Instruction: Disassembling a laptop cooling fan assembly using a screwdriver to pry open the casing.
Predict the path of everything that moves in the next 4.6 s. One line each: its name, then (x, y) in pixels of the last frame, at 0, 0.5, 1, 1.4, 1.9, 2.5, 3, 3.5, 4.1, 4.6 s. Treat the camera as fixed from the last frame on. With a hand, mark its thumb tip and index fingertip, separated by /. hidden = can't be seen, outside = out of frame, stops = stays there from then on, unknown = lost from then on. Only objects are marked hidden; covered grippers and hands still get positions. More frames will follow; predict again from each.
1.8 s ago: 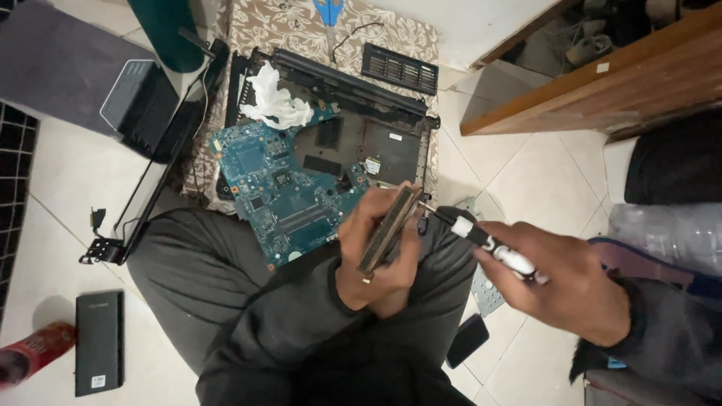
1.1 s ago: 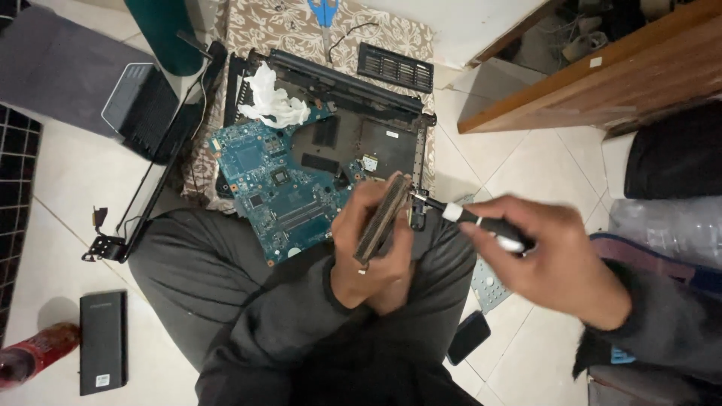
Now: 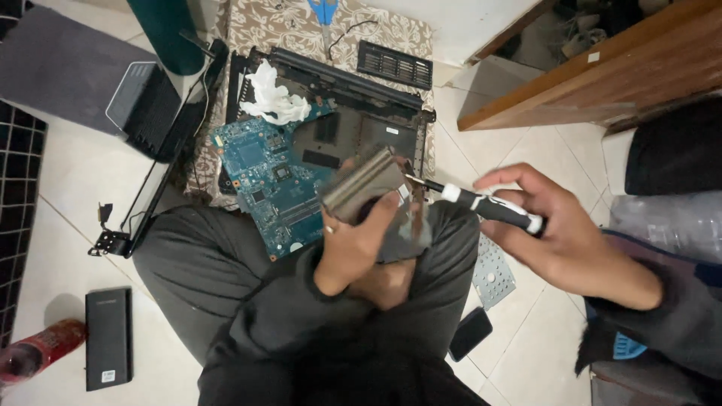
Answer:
laptop cooling fan with copper heat pipe: (372, 197) (391, 208) (309, 163) (293, 164) (291, 175) (298, 172) (324, 164) (351, 170) (352, 166) (363, 177)
black and white screwdriver: (479, 203) (506, 199) (451, 224) (463, 200) (439, 183) (432, 183) (446, 181) (455, 189) (444, 192) (447, 195)
left hand: (395, 199)/(393, 172) (417, 215)/(420, 189) (332, 160)/(332, 165) (312, 152)/(313, 156) (314, 167)/(307, 155) (321, 167)/(311, 147) (345, 163)/(337, 143) (377, 177)/(376, 167) (375, 157)/(369, 149) (362, 173)/(348, 164)
right hand: (493, 233)/(479, 186) (486, 220)/(498, 195) (444, 247)/(454, 220) (471, 200)/(469, 194) (462, 178)/(444, 178) (450, 182)/(437, 180) (471, 176)/(452, 175) (479, 185)/(466, 182) (460, 189)/(450, 186) (463, 189)/(453, 189)

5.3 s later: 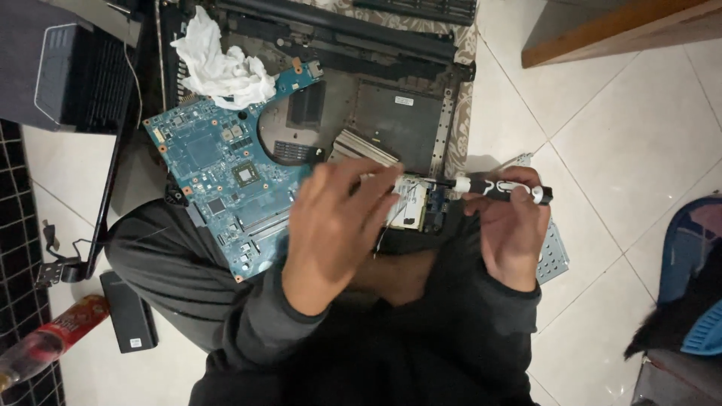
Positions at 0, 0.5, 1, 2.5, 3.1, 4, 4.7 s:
black and white screwdriver: (487, 187) (486, 200) (491, 205) (467, 222) (449, 149) (511, 217) (497, 233)
left hand: (389, 191)/(394, 162) (400, 200)/(408, 181) (403, 201)/(407, 194) (400, 219)/(414, 206) (359, 192)/(369, 175) (378, 203)/(386, 194) (391, 216)/(402, 208)
right hand: (520, 190)/(507, 176) (521, 200)/(505, 185) (524, 202)/(507, 189) (429, 219)/(427, 217) (421, 154)/(423, 147) (585, 211)/(505, 199) (556, 234)/(502, 224)

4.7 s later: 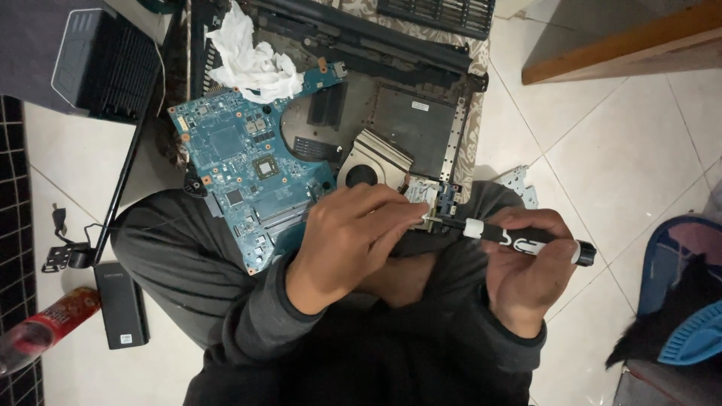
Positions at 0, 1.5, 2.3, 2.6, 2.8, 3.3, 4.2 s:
laptop cooling fan with copper heat pipe: (375, 165) (375, 165) (375, 165) (375, 165) (375, 165) (375, 165) (402, 189)
black and white screwdriver: (510, 237) (403, 301) (401, 287) (415, 282) (419, 280) (420, 262) (422, 266)
left hand: (411, 216)/(423, 209) (364, 280)/(369, 279) (368, 265)/(372, 265) (376, 257)/(380, 254) (381, 256)/(384, 252) (392, 205)/(340, 131) (384, 196)/(377, 165)
right hand: (569, 239)/(515, 228) (408, 312)/(390, 279) (402, 297)/(384, 267) (404, 290)/(397, 257) (406, 288)/(400, 254) (409, 275)/(409, 232) (412, 281)/(414, 236)

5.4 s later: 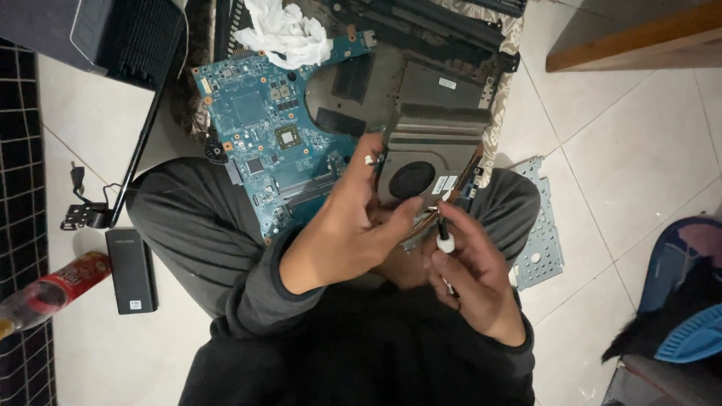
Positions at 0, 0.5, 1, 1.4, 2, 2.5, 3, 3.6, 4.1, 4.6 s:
laptop cooling fan with copper heat pipe: (429, 161) (442, 176) (461, 207) (457, 223) (447, 224) (447, 214) (446, 211) (461, 210) stops
black and white screwdriver: (446, 244) (448, 241) (451, 261) (467, 285) (459, 271) (477, 253) (473, 254) (461, 249) (472, 259) (468, 254)
left hand: (415, 208)/(409, 141) (418, 218)/(425, 159) (412, 243)/(445, 178) (411, 258)/(446, 186) (432, 247)/(438, 191) (435, 227)/(430, 179) (436, 231)/(433, 179) (423, 239)/(443, 180) (440, 230)/(440, 181) (439, 225)/(438, 184)
right hand: (438, 261)/(443, 203) (437, 257)/(443, 203) (445, 260)/(442, 226) (464, 269)/(443, 244) (452, 261)/(455, 239) (452, 251)/(473, 230) (455, 256)/(477, 240) (467, 253)/(470, 236) (462, 246)/(473, 227) (447, 251)/(481, 230)

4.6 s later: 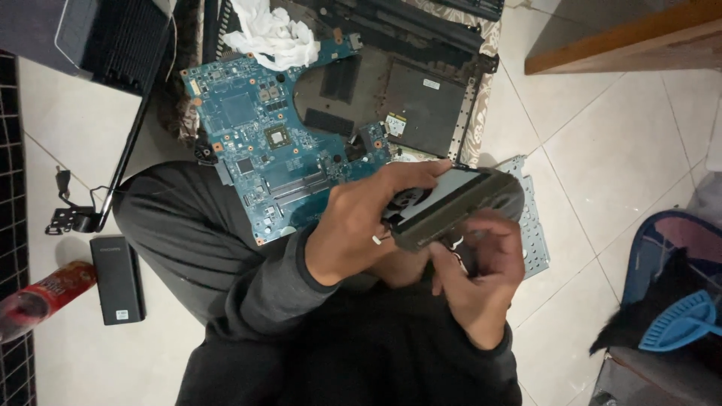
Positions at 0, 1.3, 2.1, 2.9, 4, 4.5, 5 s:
laptop cooling fan with copper heat pipe: (449, 205) (463, 205) (453, 216) (439, 332) (327, 276) (325, 264) (310, 294)
black and white screwdriver: (463, 253) (458, 253) (467, 262) (492, 342) (442, 387) (425, 322) (391, 274)
left hand: (433, 224)/(430, 183) (435, 222)/(444, 171) (436, 231)/(452, 205) (432, 350)/(432, 332) (375, 295)/(354, 263) (357, 258)/(350, 263) (358, 263)/(340, 275)
right hand: (442, 251)/(474, 228) (469, 237)/(481, 226) (458, 265)/(486, 252) (498, 354)/(513, 332) (425, 379)/(449, 385) (410, 325)/(420, 297) (422, 285)/(389, 268)

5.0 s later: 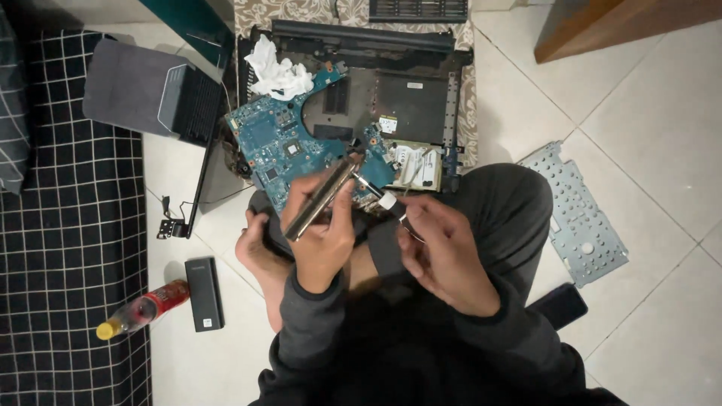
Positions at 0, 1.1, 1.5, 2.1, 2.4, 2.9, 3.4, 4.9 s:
laptop cooling fan with copper heat pipe: (323, 197) (308, 204) (280, 208) (290, 207) (296, 201) (241, 194) (271, 188) (322, 183)
black and white screwdriver: (391, 205) (373, 201) (362, 218) (365, 206) (369, 217) (470, 104) (483, 89) (449, 179)
left hand: (351, 179)/(339, 184) (339, 172)/(326, 173) (315, 180)/(298, 185) (316, 184)/(303, 190) (319, 182)/(306, 184) (283, 193)/(259, 172) (310, 198)/(273, 169) (337, 237)/(327, 188)
right hand: (414, 209)/(391, 203) (392, 204)/(381, 199) (358, 225)/(355, 201) (364, 218)/(362, 196) (355, 226)/(354, 198) (459, 128)/(472, 99) (498, 80)/(488, 81) (458, 187)/(454, 172)

